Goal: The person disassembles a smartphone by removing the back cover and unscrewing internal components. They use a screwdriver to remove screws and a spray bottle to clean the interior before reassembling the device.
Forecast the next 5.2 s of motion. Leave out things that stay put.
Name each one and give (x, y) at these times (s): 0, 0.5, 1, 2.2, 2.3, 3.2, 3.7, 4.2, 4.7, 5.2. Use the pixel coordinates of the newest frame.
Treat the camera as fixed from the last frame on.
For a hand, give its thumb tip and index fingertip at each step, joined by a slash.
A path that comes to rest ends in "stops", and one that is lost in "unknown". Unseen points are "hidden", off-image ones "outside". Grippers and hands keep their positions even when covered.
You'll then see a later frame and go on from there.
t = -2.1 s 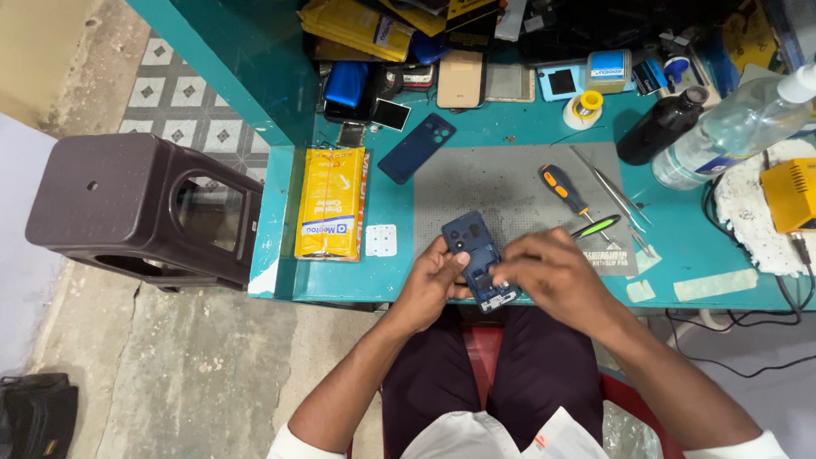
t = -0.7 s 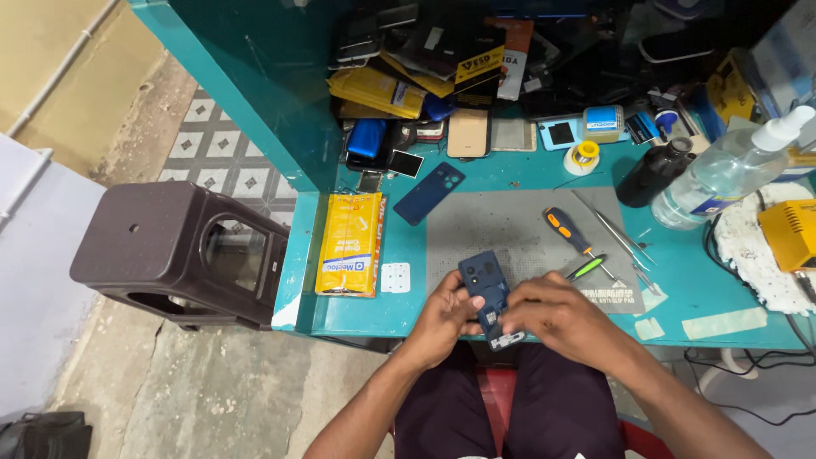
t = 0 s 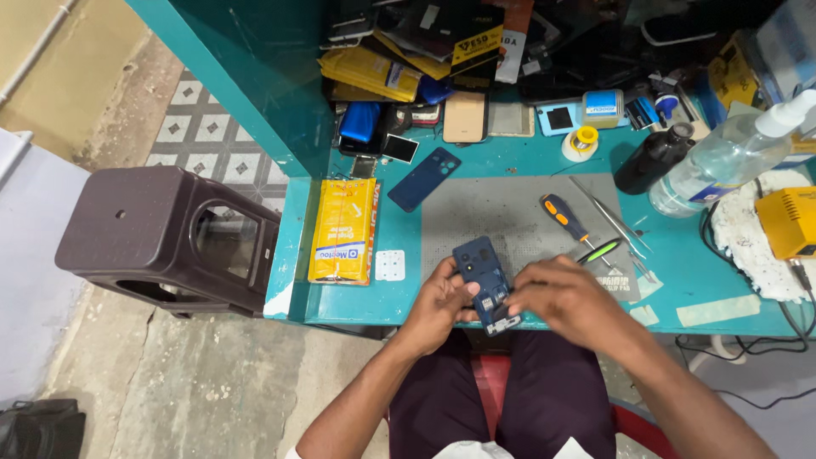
black and green toothbrush: (561, 270) (561, 271) (557, 266) (569, 250) (567, 254) (560, 279) (553, 280) (560, 281) (559, 278) (567, 279)
right hand: (519, 312)/(510, 306) (528, 306)/(516, 304) (524, 303)/(515, 302) (534, 298)/(515, 301) (531, 299)/(514, 306) (528, 315)/(512, 314) (516, 297)/(501, 294) (516, 299)/(499, 296) (522, 302)/(501, 299) (524, 304)/(507, 300)

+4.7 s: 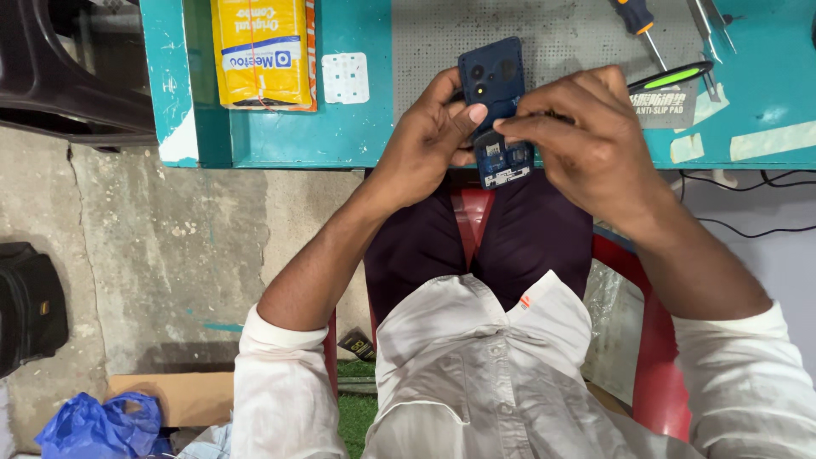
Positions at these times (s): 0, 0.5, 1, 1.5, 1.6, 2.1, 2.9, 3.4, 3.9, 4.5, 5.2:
dark blue phone without back cover: (496, 112) (494, 115) (494, 112) (497, 113) (499, 113) (498, 113) (501, 113) (499, 111) (500, 112) (499, 112) (505, 135)
black and green toothbrush: (595, 102) (609, 104) (578, 125) (576, 119) (578, 122) (583, 116) (621, 91) (625, 90) (601, 109) (625, 81) (550, 57)
right hand: (531, 139)/(503, 137) (533, 142)/(513, 139) (519, 163)/(491, 157) (520, 160)/(499, 159) (520, 165)/(501, 163) (535, 160)/(506, 161) (557, 132)/(525, 130) (560, 135)/(534, 135) (549, 146)/(521, 145) (558, 139)/(526, 137) (519, 148)/(490, 145)

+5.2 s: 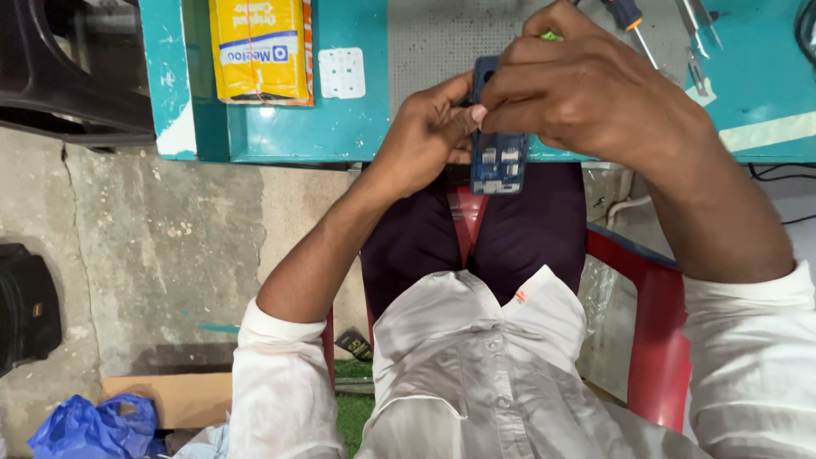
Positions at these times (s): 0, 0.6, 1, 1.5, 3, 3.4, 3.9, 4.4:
dark blue phone without back cover: (500, 129) (499, 126) (497, 120) (481, 98) stops
black and green toothbrush: (542, 48) (571, 58) (634, 57) (626, 94) (599, 93) (600, 94) (597, 98) (596, 102)
left hand: (477, 114)/(494, 78) (482, 114)/(492, 83) (482, 106)/(487, 78) (459, 78)/(467, 71) (478, 102)/(475, 68) (477, 105)/(480, 74) stops
right hand: (513, 140)/(485, 137) (524, 151)/(499, 152) (564, 93)/(548, 91) (549, 123)/(552, 92) (529, 130)/(560, 93) (524, 135)/(552, 102) (519, 141)/(546, 112) (515, 145)/(540, 122)

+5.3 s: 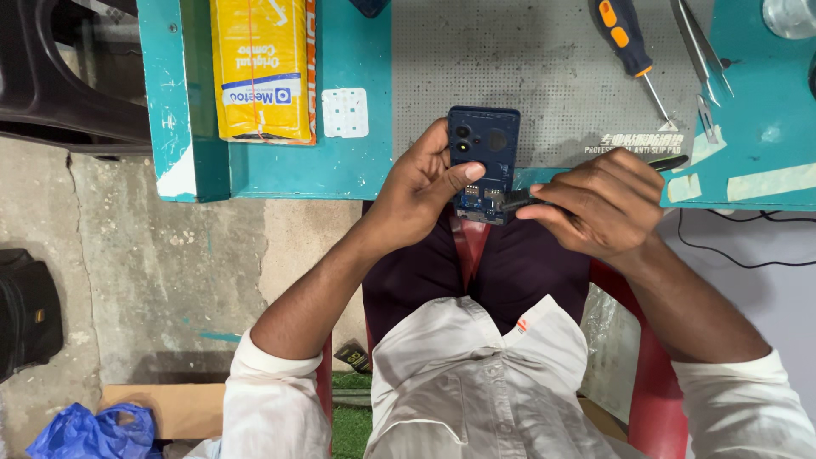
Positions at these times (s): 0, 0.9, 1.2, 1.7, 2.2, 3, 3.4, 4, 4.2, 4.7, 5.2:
dark blue phone without back cover: (482, 163) (487, 156) (477, 143) (477, 144) (478, 148) (485, 163) stops
black and green toothbrush: (595, 181) (588, 179) (615, 141) (645, 104) stops
screwdriver with dark and orange handle: (632, 54) (632, 54) (632, 54) (632, 54) (627, 48) (628, 122) (608, 132) (601, 134) (599, 134) (578, 149) (566, 159)
left hand: (478, 168)/(487, 136) (485, 168)/(486, 130) (481, 154)/(477, 120) (480, 156)/(474, 112) (481, 156)/(478, 116) (486, 158)/(488, 128) (488, 158)/(489, 129) (488, 158)/(488, 127) (488, 158)/(490, 126) (489, 161)/(494, 123) (485, 160)/(494, 119)
right hand: (514, 211)/(543, 193) (511, 203)/(539, 193) (577, 141)/(562, 123) (625, 112)/(600, 83) (628, 64)/(652, 14) (626, 129)/(750, 112) (592, 141)/(696, 144) (590, 149)/(675, 152) (594, 148)/(670, 153) (562, 146)/(607, 162) (537, 156)/(589, 153)

